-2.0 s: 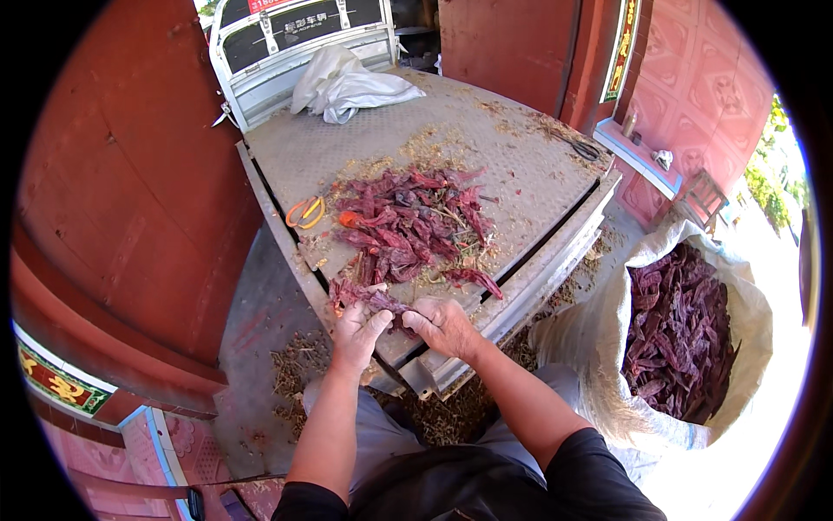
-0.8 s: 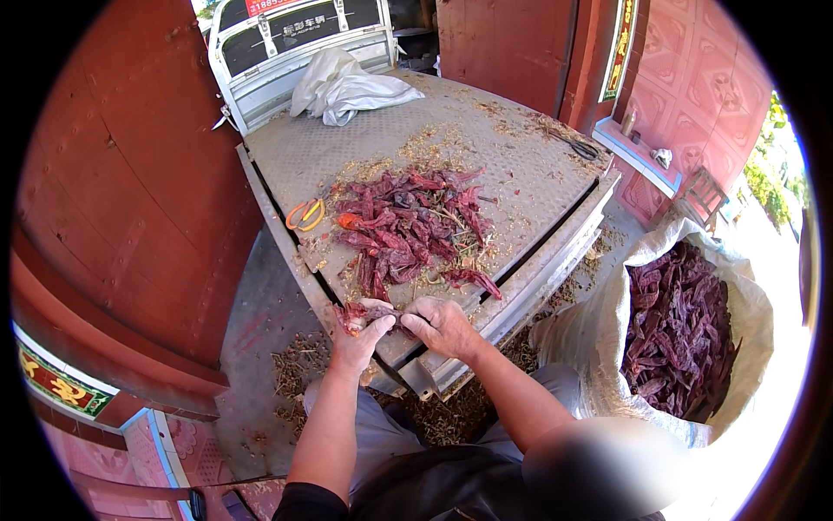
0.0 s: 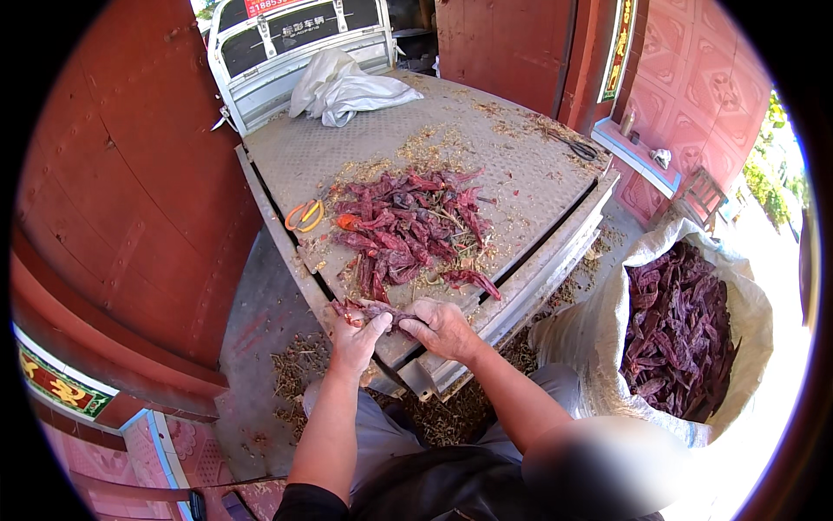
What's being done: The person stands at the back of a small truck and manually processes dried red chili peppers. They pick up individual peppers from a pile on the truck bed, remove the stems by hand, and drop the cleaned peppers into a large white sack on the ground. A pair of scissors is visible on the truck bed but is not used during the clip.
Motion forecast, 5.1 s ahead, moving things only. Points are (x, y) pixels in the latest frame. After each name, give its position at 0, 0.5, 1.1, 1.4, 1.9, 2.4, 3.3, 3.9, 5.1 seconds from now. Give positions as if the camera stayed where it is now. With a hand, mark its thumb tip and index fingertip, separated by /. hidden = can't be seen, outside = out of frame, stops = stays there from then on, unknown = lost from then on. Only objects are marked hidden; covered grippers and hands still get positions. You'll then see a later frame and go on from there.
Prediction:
left hand: (386, 318)/(386, 308) (375, 310)/(378, 307) (378, 313)/(374, 307) (389, 321)/(376, 304) (394, 323)/(380, 304) (393, 327)/(381, 311) (384, 320)/(375, 311) (387, 322)/(375, 302) (359, 307)/(362, 297)

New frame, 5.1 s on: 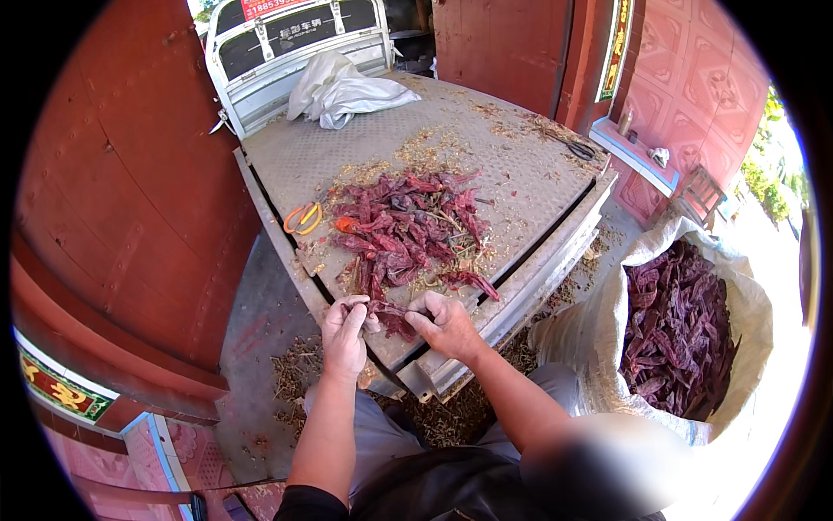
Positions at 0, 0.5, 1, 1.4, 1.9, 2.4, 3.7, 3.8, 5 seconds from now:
dark wrinkled dried chili pepper: (384, 307) (382, 309) (378, 316) (378, 313) (376, 316) (377, 315) (384, 306) (385, 307) (481, 286)
left hand: (358, 309)/(361, 299) (388, 316)/(381, 292) (385, 318)/(383, 305) (377, 315)/(373, 305) (380, 316)/(377, 309) (382, 316)/(380, 306) (389, 314)/(388, 298) (390, 313)/(391, 305) (376, 311)/(376, 303)
right hand: (409, 317)/(415, 317) (415, 313)/(418, 317) (411, 322)/(414, 319) (409, 319)/(410, 314) (409, 318)/(407, 311) (411, 319)/(412, 316) (415, 311)/(419, 315) (415, 311)/(419, 315) (515, 301)/(515, 307)

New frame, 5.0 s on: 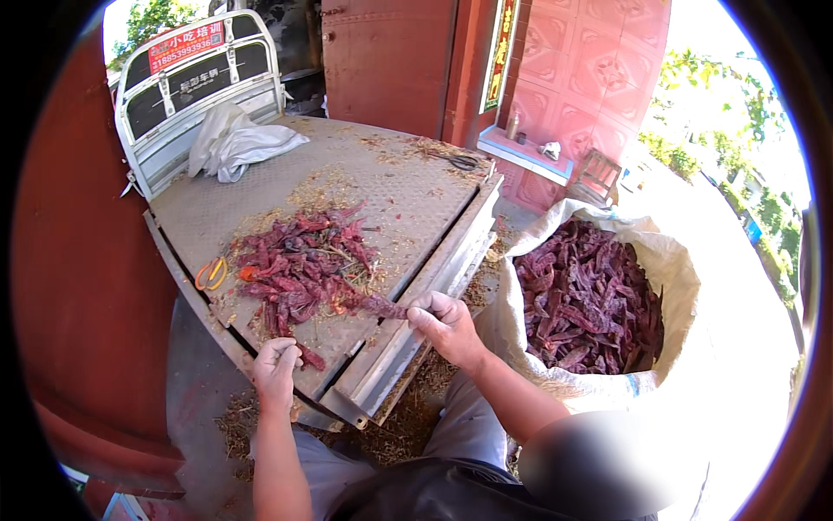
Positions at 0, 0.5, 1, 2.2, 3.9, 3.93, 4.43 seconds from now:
dark wrinkled dried chili pepper: (375, 306) (576, 233) hidden hidden hidden hidden hidden
left hand: (291, 350)/(290, 343) (292, 348)/(292, 342) (288, 339)/(289, 335) (286, 348)/(282, 338) (319, 370)/(314, 360) (313, 366)/(305, 356) (285, 340)/(293, 343)
right hand: (409, 313)/(411, 319) (574, 268)/(566, 271) (458, 353)/(446, 358) (330, 363)/(334, 353) (316, 341)/(313, 340) (316, 342)/(313, 342) (313, 356)/(313, 353)

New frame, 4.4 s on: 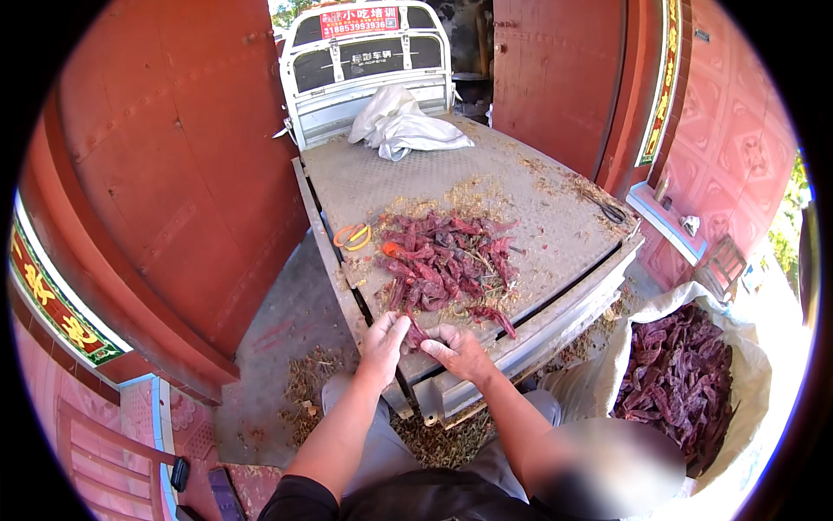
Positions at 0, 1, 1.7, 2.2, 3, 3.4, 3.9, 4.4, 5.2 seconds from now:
left hand: (405, 319)/(410, 325) (401, 315)/(406, 316) (382, 313)/(386, 316) (373, 310)/(379, 313) (381, 315)/(387, 318) (377, 316)/(384, 320) (383, 322)/(388, 306) (387, 322)/(387, 315) (381, 320)/(387, 316)
right hand: (424, 343)/(424, 340) (420, 358)/(432, 338) (421, 356)/(435, 353) (421, 362)/(428, 355) (419, 354)/(426, 353) (421, 350)/(426, 351) stops

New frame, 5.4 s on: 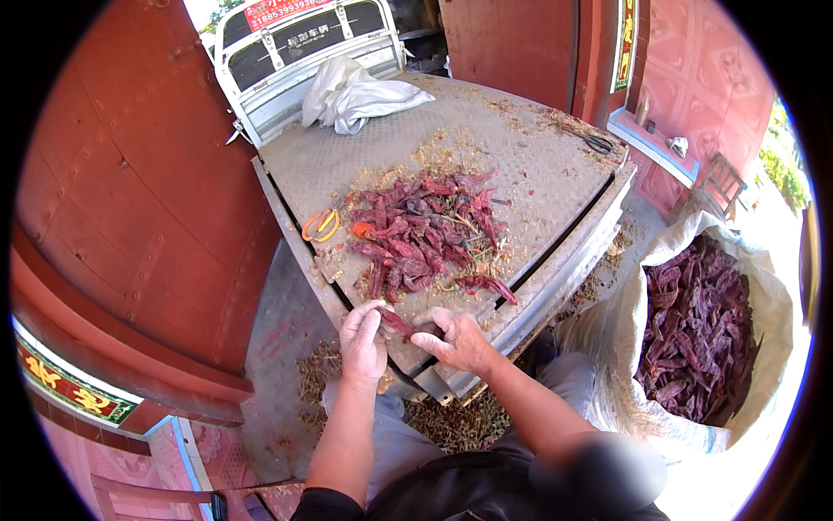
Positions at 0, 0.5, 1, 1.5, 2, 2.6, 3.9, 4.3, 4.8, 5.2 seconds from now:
slender red dried chili pepper: (398, 323) (412, 317) (409, 316) (408, 314) (409, 318) (403, 324) (410, 322) stops
left hand: (371, 313)/(377, 303) (391, 315)/(391, 303) (386, 315)/(386, 305) (392, 317)/(386, 304) (391, 316)/(394, 306) (383, 321)/(387, 317) (391, 315)/(400, 315) (392, 315)/(401, 313) stops
right hand: (415, 339)/(418, 328) (410, 328)/(420, 326) (400, 321)/(398, 317) (403, 317)/(401, 319) (408, 318)/(405, 321) (400, 325)/(397, 329) (409, 326)/(406, 326) (413, 323)/(408, 323) stops

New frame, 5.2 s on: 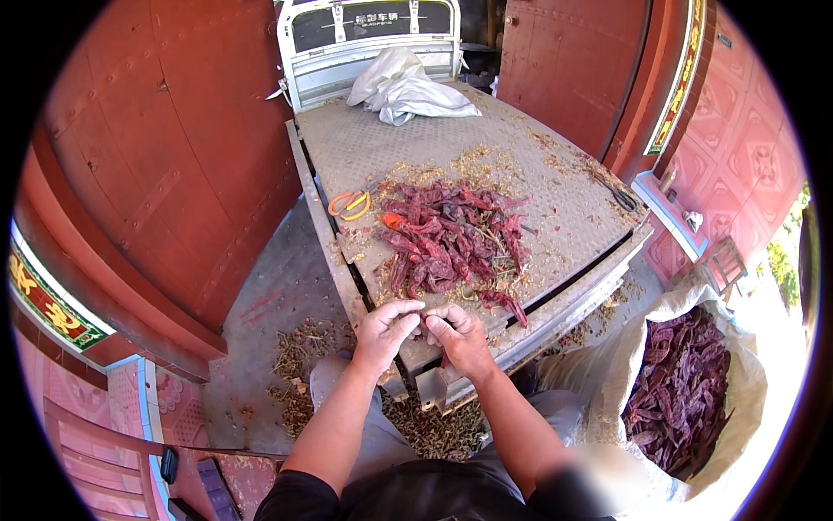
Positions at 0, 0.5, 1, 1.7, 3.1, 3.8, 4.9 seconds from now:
slender red dried chili pepper: (427, 320) (412, 308) (404, 309) stops
left hand: (410, 313)/(418, 310) (379, 297)/(383, 293) (393, 308)/(390, 289) (366, 293)/(373, 294) (375, 294)/(380, 294) (373, 294)/(379, 298) (384, 306)/(383, 290)

